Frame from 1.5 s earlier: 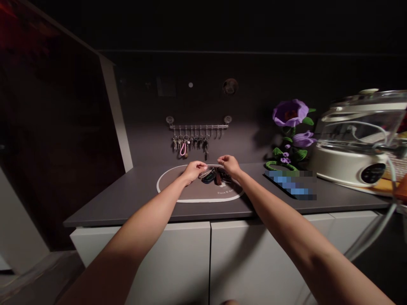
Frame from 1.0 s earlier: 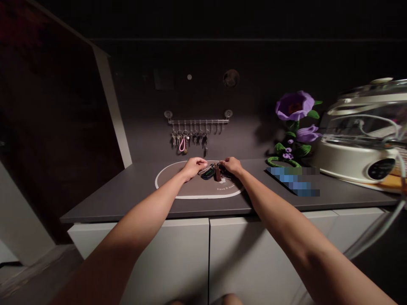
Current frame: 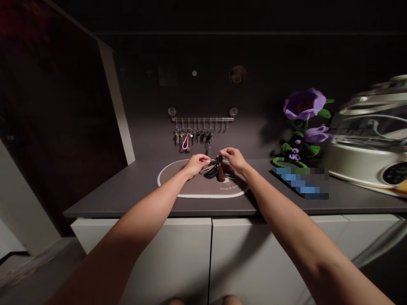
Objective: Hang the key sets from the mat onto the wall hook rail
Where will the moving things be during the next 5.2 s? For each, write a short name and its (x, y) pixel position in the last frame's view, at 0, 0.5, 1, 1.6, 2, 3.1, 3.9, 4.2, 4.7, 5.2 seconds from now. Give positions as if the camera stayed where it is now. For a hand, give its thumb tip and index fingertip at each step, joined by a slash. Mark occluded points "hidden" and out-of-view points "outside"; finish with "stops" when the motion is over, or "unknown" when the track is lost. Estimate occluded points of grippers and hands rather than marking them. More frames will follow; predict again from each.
key set with brown leather strap: (220, 167) (219, 164) (214, 165) (211, 162) (210, 159) (214, 139) stops
left hand: (212, 161)/(211, 160) (213, 158)/(212, 155) (213, 152)/(211, 152) (211, 150)/(208, 151) (209, 148)/(206, 148) (208, 151)/(208, 152) (209, 152)/(208, 154) (209, 154)/(208, 155) (212, 159)/(211, 159) (213, 164)/(213, 164)
right hand: (219, 150)/(222, 155) (221, 144)/(221, 149) (216, 147)/(215, 152) (212, 151)/(212, 152) (212, 146)/(214, 149) (219, 127)/(219, 128) (219, 135)/(221, 135) (220, 139)/(222, 137) (218, 160)/(220, 160) (218, 165)/(220, 166)

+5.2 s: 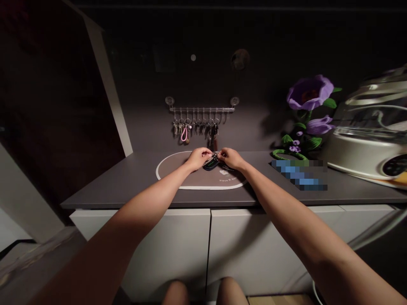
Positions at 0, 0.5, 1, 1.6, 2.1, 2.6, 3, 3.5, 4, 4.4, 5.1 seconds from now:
key set with dark green fob: (211, 163) (211, 161) (212, 161) (207, 162) (208, 161) (214, 148) (223, 134) (223, 130) (222, 132) stops
left hand: (212, 156)/(213, 156) (211, 151)/(214, 149) (213, 148)/(214, 150) (208, 145)/(209, 148) (209, 144)/(210, 146) (205, 142)/(207, 143) (206, 143)/(208, 145) (207, 144)/(209, 147) (206, 144)/(209, 147) (206, 144)/(209, 147) (211, 149)/(213, 151)
right hand: (218, 157)/(220, 158) (218, 147)/(218, 149) (218, 143)/(217, 145) (213, 148)/(213, 148) (214, 146)/(215, 147) (222, 133)/(222, 137) (228, 118)/(228, 123) (227, 116)/(228, 118) unknown

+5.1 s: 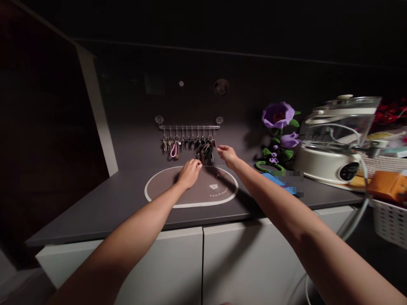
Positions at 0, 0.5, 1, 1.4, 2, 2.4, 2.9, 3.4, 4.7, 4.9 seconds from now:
key set with red tag: (219, 174) (219, 174) (218, 175) (217, 173) (213, 169) (216, 148) (215, 139) (217, 144) stops
left hand: (200, 165)/(202, 166) (203, 171)/(204, 171) (203, 173)/(205, 173) (203, 172)/(204, 172) (203, 171)/(204, 171) (202, 171)/(204, 171) (202, 171)/(204, 171) (201, 171)/(202, 170) (187, 183)/(171, 158) (176, 163)/(161, 149)
right hand: (216, 149)/(218, 148) (218, 174)/(220, 174) (217, 176)/(220, 177) (216, 170)/(218, 173) (216, 164)/(217, 165) (217, 142)/(220, 144) (215, 135)/(217, 135) (217, 142)/(218, 140) (208, 182)/(212, 158) (212, 158)/(217, 148)

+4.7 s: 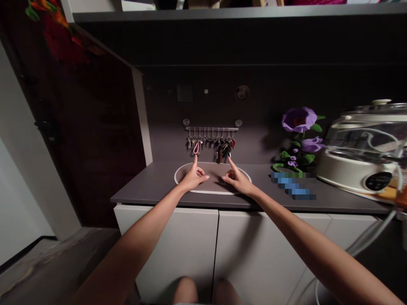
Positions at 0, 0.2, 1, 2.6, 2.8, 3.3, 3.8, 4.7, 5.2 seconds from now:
key set with brown leather strap: (219, 152) (219, 152) (217, 153) (213, 172) (210, 173) stops
key set with dark green fob: (226, 151) (226, 151) (224, 150) (221, 161) (223, 167) stops
key set with pink loop: (196, 147) (196, 147) (199, 148) (195, 165) (193, 174) stops
key set with brown-gold charm: (200, 148) (200, 148) (204, 148) (201, 168) hidden hidden hidden hidden hidden
left hand: (208, 176)/(195, 155) (199, 159)/(187, 147) (198, 135)/(202, 137) (198, 157)/(199, 157) (199, 165)/(198, 162) (204, 154)/(197, 164) (190, 157)/(189, 173) (198, 157)/(199, 156) (201, 165)/(200, 167)
right hand: (224, 177)/(230, 157) (229, 157)/(234, 149) (232, 136)/(224, 140) (220, 157)/(219, 158) (226, 164)/(225, 164) (217, 158)/(222, 173) (232, 159)/(231, 176) (206, 152)/(205, 151) (205, 161)/(203, 160)

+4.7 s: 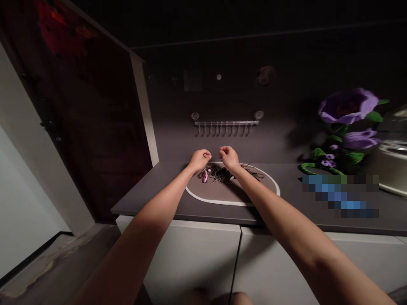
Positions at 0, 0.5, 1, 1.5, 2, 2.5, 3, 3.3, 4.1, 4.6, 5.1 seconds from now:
key set with brown-gold charm: hidden hidden (209, 169) (206, 162) (208, 160) (212, 159) (211, 162) (208, 161) (198, 146) stops
left hand: (210, 158)/(212, 157) (214, 167)/(212, 170) (211, 160)/(211, 161) (209, 152)/(209, 151) (210, 155)/(210, 151) (210, 158)/(212, 152) (213, 153)/(212, 155) (210, 150)/(209, 151) (188, 142)/(191, 144) (185, 144)/(188, 145) (187, 146)/(190, 147)
right hand: (220, 151)/(219, 151) (219, 162)/(216, 161) (217, 163)/(213, 161) (213, 157)/(212, 159) (214, 156)/(213, 156) (217, 154)/(218, 154) (215, 153)/(215, 153) (213, 153)/(214, 153) (200, 132)/(204, 137) (200, 132)/(199, 133) (200, 136)/(200, 137)

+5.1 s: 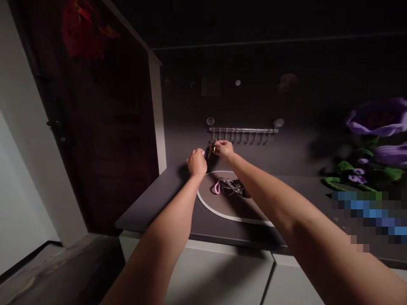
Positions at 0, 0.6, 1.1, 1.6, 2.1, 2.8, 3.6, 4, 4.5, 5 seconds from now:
key set with pink loop: (217, 187) (217, 187) (217, 187) (215, 184) (219, 176) (222, 175) (222, 160) (218, 148) (216, 150) (216, 152)
left hand: (202, 152)/(204, 153) (221, 165)/(223, 165) (223, 180)/(223, 180) (223, 171)/(224, 172) (225, 160)/(224, 161) (228, 158)/(226, 158) (212, 157)/(214, 160) stops
right hand: (214, 143)/(216, 143) (224, 158)/(225, 158) (230, 178)/(226, 178) (229, 177)/(225, 175) (230, 167)/(228, 165) (230, 162)/(230, 163) (230, 148)/(230, 151) (224, 137)/(223, 139) (220, 140)/(219, 141) (222, 145)/(221, 145)

